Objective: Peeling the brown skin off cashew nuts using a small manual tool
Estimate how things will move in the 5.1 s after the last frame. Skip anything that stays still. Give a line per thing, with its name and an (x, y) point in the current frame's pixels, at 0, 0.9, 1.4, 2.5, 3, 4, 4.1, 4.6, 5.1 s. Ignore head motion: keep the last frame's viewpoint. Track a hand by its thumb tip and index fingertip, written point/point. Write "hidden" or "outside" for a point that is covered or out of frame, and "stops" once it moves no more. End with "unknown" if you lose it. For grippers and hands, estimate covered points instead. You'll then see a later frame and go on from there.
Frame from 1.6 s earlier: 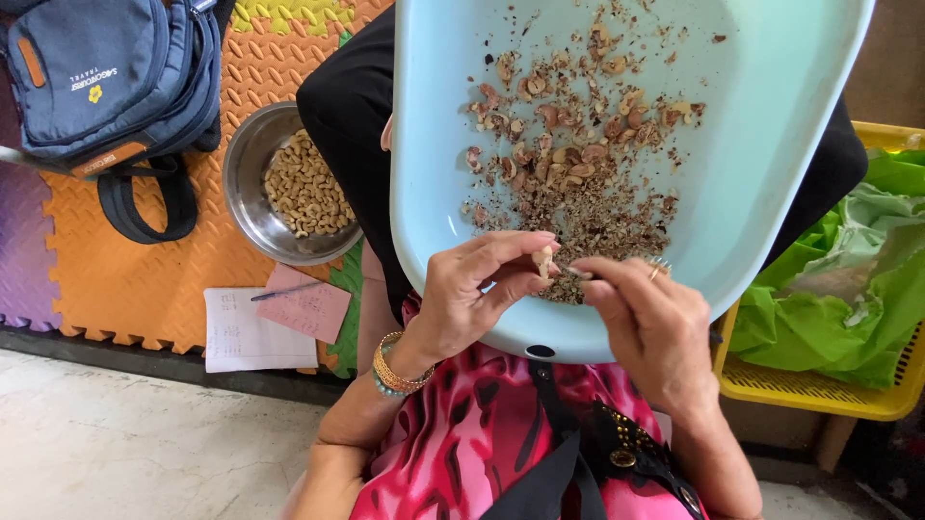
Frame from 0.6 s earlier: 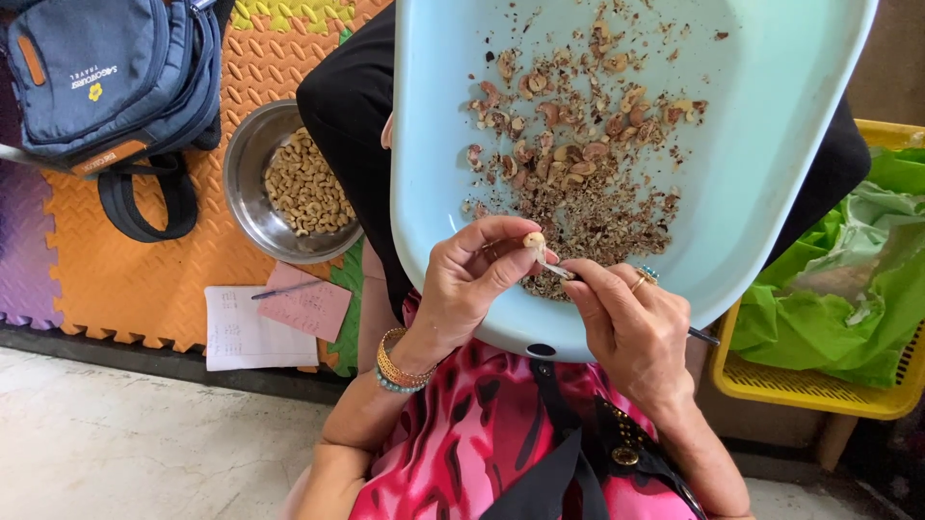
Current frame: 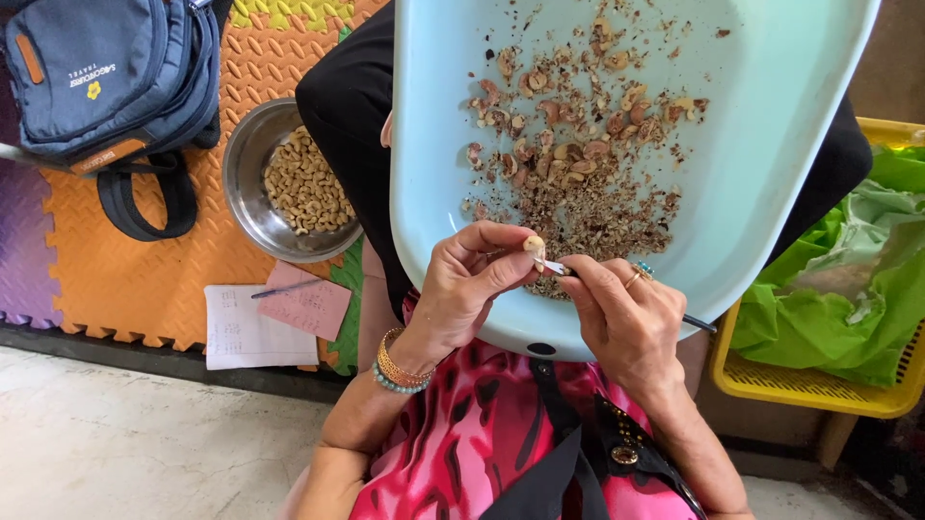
cashew nut: (535, 250) (538, 263) (535, 249) (535, 242) (534, 244) (543, 268) (540, 258) (536, 245) (542, 258)
small black-handled peeling knife: (564, 270) (581, 260) (566, 270) (564, 268) (561, 266) (584, 257) (582, 266) (566, 271) (566, 260)
right hand: (570, 276)/(565, 264) (590, 266)/(581, 254) (571, 277)/(565, 264) (571, 273)/(567, 262) (569, 272)/(565, 263) (592, 264)/(586, 252) (588, 272)/(583, 260) (571, 277)/(567, 266) (574, 271)/(571, 257)

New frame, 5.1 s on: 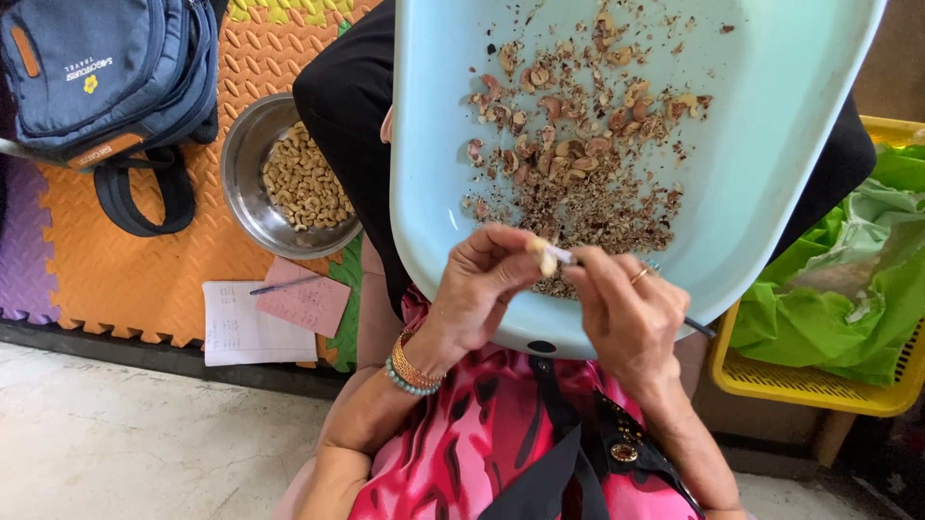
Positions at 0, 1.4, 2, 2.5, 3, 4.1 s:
cashew nut: (543, 256) (557, 256) (563, 270) (553, 242) (557, 257) (552, 249)
small black-handled peeling knife: (568, 259) (594, 270) (602, 274) (576, 264) (583, 254) (585, 248)
left hand: (535, 255)/(531, 238) (554, 266)/(549, 242) (553, 283)/(561, 258) (549, 262)/(546, 232) (560, 270)/(555, 242) (545, 260)/(545, 243)
right hand: (575, 270)/(573, 255) (572, 277)/(574, 257) (582, 271)/(582, 259) (585, 274)/(580, 254) (591, 263)/(587, 248) (597, 252)/(585, 245)

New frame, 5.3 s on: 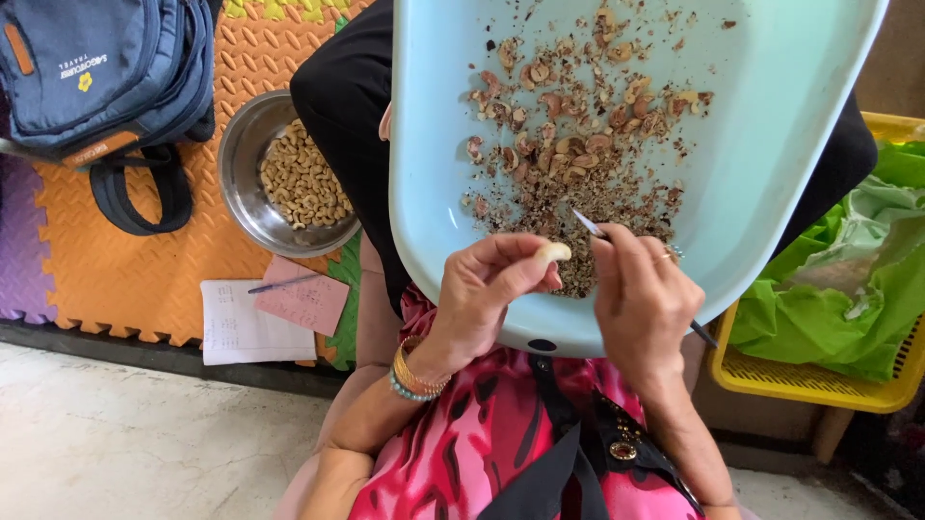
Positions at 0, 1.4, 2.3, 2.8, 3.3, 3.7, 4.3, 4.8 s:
cashew nut: (554, 253) (542, 232) (553, 250) (562, 256) (546, 250) (542, 244) stops
small black-handled peeling knife: (598, 233) (577, 238) (576, 269) (600, 245) (598, 257) (578, 260) (573, 266) (572, 264)
left hand: (546, 260)/(549, 245) (534, 247)/(537, 227) (544, 247)/(557, 240) (552, 256)/(562, 246) (550, 261)/(557, 233) (542, 258)/(545, 226) stops
right hand: (605, 242)/(599, 229) (585, 251)/(582, 233) (580, 262)/(567, 247) (579, 241)/(578, 232) (571, 255)/(570, 243) (588, 263)/(569, 247) (579, 271)/(568, 258) (581, 269)/(571, 254)

